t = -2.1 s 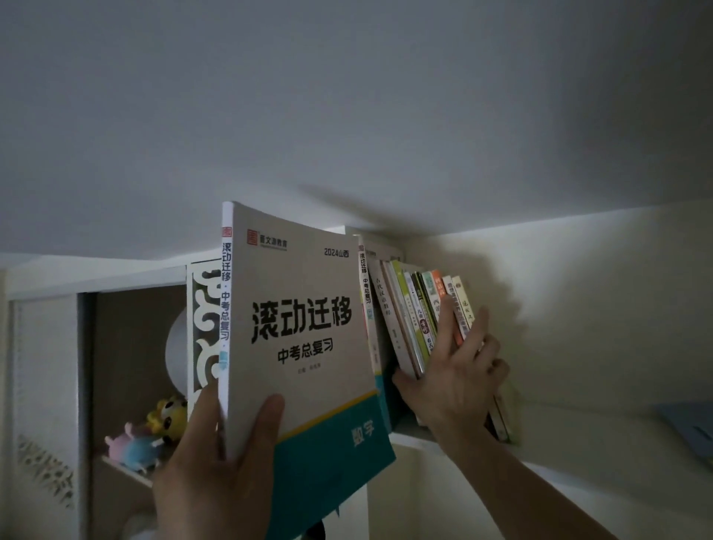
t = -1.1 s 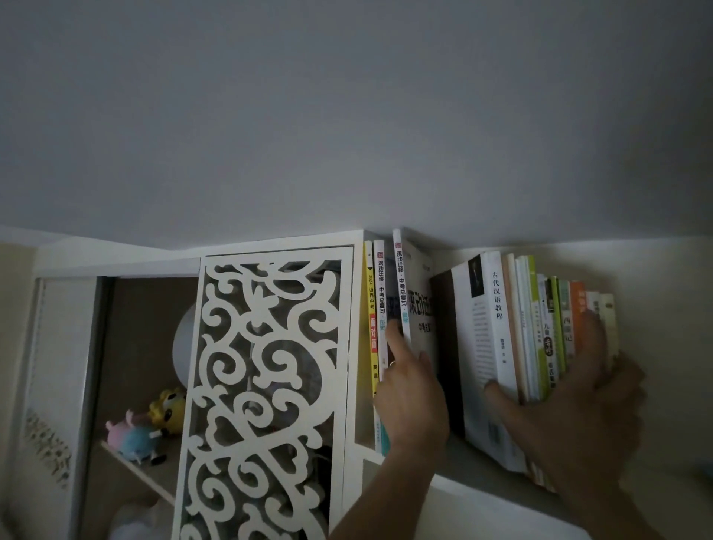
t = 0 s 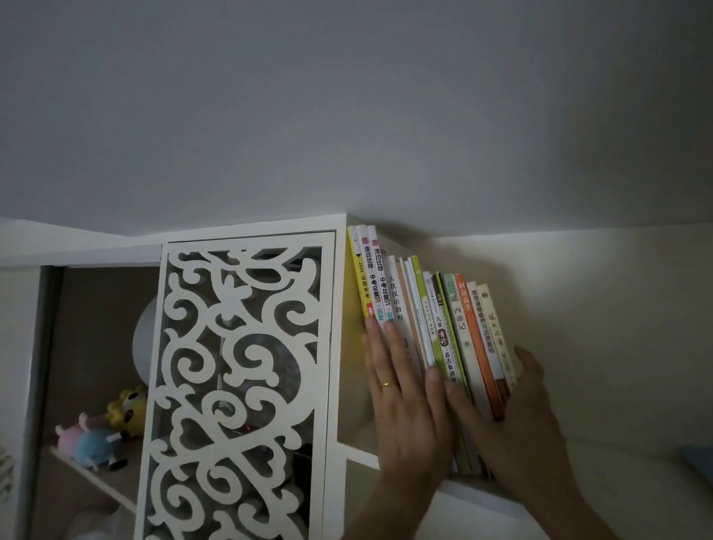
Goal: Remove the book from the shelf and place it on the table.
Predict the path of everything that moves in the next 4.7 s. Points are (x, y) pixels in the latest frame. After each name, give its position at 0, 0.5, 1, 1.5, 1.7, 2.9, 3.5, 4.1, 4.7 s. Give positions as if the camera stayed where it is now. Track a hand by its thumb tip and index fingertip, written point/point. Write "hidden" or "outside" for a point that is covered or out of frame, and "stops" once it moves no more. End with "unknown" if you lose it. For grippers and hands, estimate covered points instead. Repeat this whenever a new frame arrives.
white and teal math workbook: (384, 312) (375, 327) (376, 349) stops
bunch of assorted paperbacks: (451, 345) (448, 368) (464, 399) stops
peach salad recipe book: hidden hidden outside outside outside outside outside outside (558, 293)
teal and yellow children's books: hidden hidden outside outside outside outside outside outside (668, 412)
white book with calligraphy and photo cover: (420, 317) (425, 358) (432, 348) stops
left hand: (434, 367)/(394, 324) (427, 394)/(390, 343) (444, 529)/(439, 459) outside outside outside outside outside (624, 388)/(551, 354)
right hand: (448, 385)/(513, 346) (468, 400)/(503, 365) outside/(564, 491) outside outside outside outside outside (647, 421)/(650, 344)

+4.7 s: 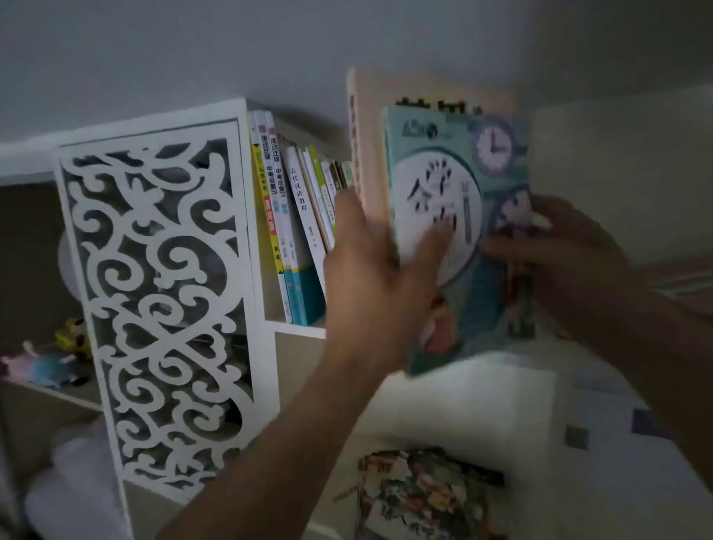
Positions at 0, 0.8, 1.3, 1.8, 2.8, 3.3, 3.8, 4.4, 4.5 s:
peach salad recipe book: (384, 145) (404, 239) (412, 235) stops
teal and yellow children's books: (459, 234) (424, 249) (432, 234) stops
thin pink and orange booklets: (656, 290) (656, 290) (656, 290) outside (568, 231) (437, 237) (430, 229) stops
thin blue, yellow and pink booklets: (592, 318) (592, 318) (592, 318) (592, 318) (592, 318) (592, 318) (641, 308) (522, 240) (506, 239)
left hand: (444, 227)/(396, 207) (434, 267)/(393, 214) (480, 302)/(457, 247) outside (584, 329)/(565, 263) (469, 315)/(459, 268) (651, 334)/(601, 292) (539, 254)/(521, 275) (528, 256)/(507, 279)
right hand: (465, 253)/(493, 204) (423, 320)/(427, 257) (486, 341)/(489, 310) outside (562, 250)/(575, 227) (452, 283)/(442, 268) (648, 333)/(636, 289) (547, 337)/(565, 283) (499, 339)/(513, 279)

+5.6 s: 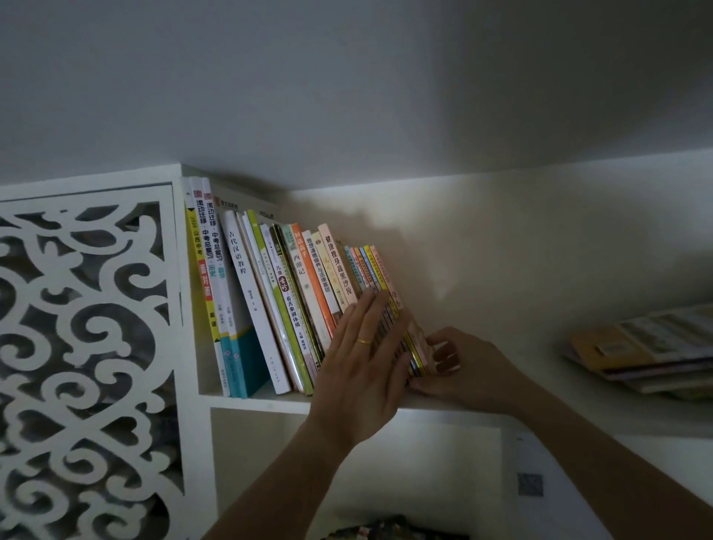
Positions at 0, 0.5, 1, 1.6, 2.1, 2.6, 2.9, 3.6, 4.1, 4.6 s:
teal and yellow children's books: (356, 273) (356, 273) (356, 273) (356, 273) (356, 273) (356, 273) (356, 273) (356, 273) (362, 273) (393, 278)
thin pink and orange booklets: (368, 273) (368, 273) (368, 273) (368, 273) (368, 273) (368, 273) (368, 273) (368, 273) (370, 274) (406, 279)
thin blue, yellow and pink booklets: (396, 306) (406, 311) (406, 311) (406, 311) (406, 311) (406, 311) (406, 311) (406, 311) (388, 286) (421, 274)
green book with black spine: outside outside outside outside (442, 289) (432, 304) (425, 300) (436, 285) (438, 275) (452, 256)
left hand: (402, 351)/(399, 313) (463, 377)/(448, 339) outside outside/(672, 236) (456, 327)/(417, 282) (441, 338)/(403, 282) (432, 346)/(404, 304) (392, 335)/(363, 291) (404, 324)/(385, 277) (386, 308)/(393, 283)
right hand: (409, 384)/(422, 346) (514, 398)/(517, 380) outside (710, 294)/outside (435, 380)/(443, 344) (454, 386)/(444, 356) (424, 391)/(432, 338) (433, 325)/(456, 283) (399, 349)/(422, 302) (394, 318)/(429, 301)

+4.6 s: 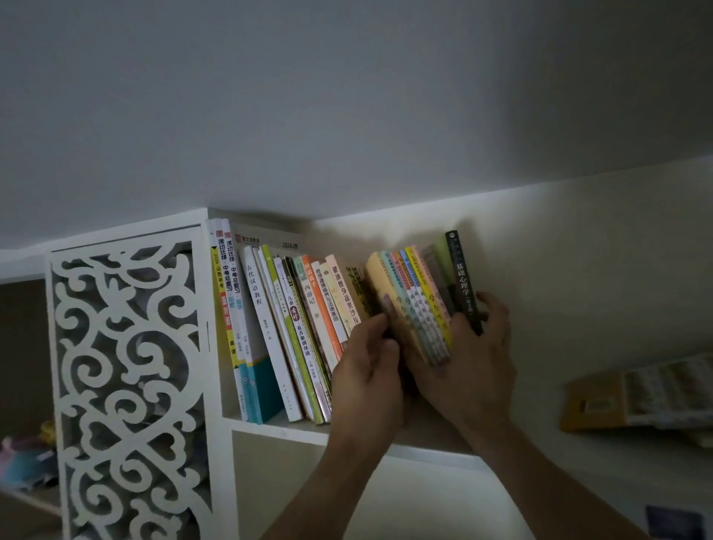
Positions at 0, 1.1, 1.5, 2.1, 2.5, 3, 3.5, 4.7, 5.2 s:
teal and yellow children's books: (401, 306) (474, 319) (400, 330) (367, 343) (353, 345) stops
thin pink and orange booklets: (419, 306) (515, 316) (419, 328) (381, 341) (367, 344) stops
thin blue, yellow and pink booklets: (435, 301) (538, 314) (430, 324) (378, 339) (359, 346) stops
green book with black spine: (459, 284) (398, 339) (347, 318) (286, 344) (246, 333) stops
left hand: (387, 340)/(395, 314) (428, 334)/(403, 312) (394, 345)/(381, 304) (380, 386)/(358, 322) (303, 411)/(299, 357) (277, 275)/(259, 249) (255, 270)/(256, 220) (263, 299)/(245, 264) (274, 332)/(261, 294)
right hand: (402, 348)/(442, 330) (472, 368)/(529, 355) (393, 377)/(444, 353) (365, 386)/(422, 335) (347, 407)/(424, 364) (353, 405)/(427, 346) (365, 385)/(437, 338) (262, 275)/(254, 247) (259, 279)/(247, 251)

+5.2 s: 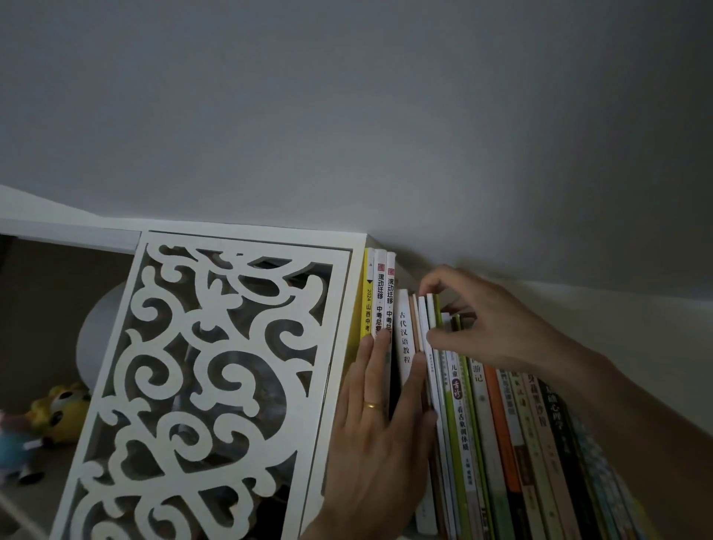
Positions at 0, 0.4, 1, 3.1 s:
white book with calligraphy and photo cover: (438, 406) (438, 406) (443, 357) outside
left hand: (432, 409)/(417, 353) (443, 410)/(431, 365) (460, 405)/(450, 363) outside/(342, 480)
right hand: (425, 336)/(419, 299) (429, 340)/(418, 295) (446, 342)/(438, 296) (468, 443)/(566, 340)

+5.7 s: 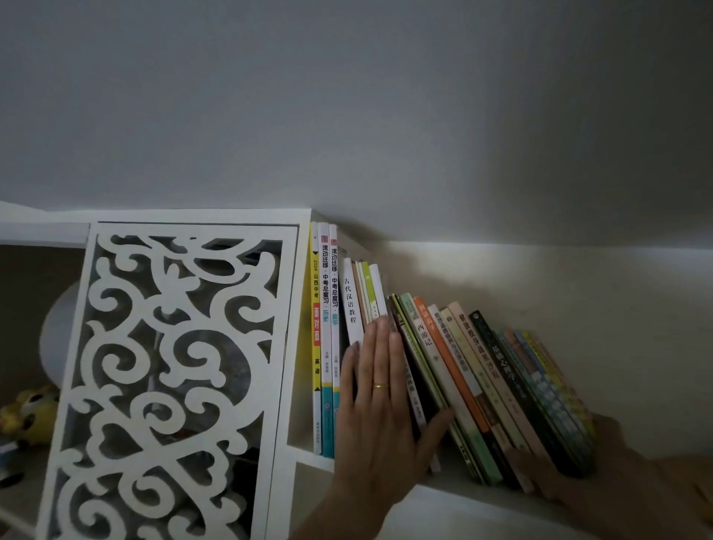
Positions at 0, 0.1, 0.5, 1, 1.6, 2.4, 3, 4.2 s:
bunch of assorted paperbacks: (429, 373) (435, 376) (411, 342) (411, 349) (403, 359) stops
peach salad recipe book: hidden (499, 381) (476, 373) (450, 324) (465, 393) (462, 326) (463, 356) (436, 342)
teal and yellow children's books: hidden (537, 399) (515, 386) (502, 385) (501, 388) (511, 368) (541, 366) (604, 357)
thin pink and orange booklets: hidden (551, 393) (531, 387) (517, 385) (515, 388) (524, 368) (555, 363) (619, 355)
thin blue, yellow and pink booklets: hidden (564, 387) (546, 387) (534, 388) (533, 388) (540, 366) (570, 358) (636, 348)
green book with black spine: hidden (519, 390) (494, 381) (479, 366) (477, 381) (496, 369) (520, 366) (589, 357)
white book with calligraphy and photo cover: (388, 328) (395, 330) (451, 350) (451, 350) (451, 350) (451, 350) (451, 350) hidden
left hand: (446, 402)/(393, 336) (449, 400)/(398, 334) (487, 449)/(420, 351) (501, 428)/(484, 363) (483, 300)/(442, 280) (504, 374)/(477, 321) (498, 381)/(470, 365) (438, 348)/(424, 335)

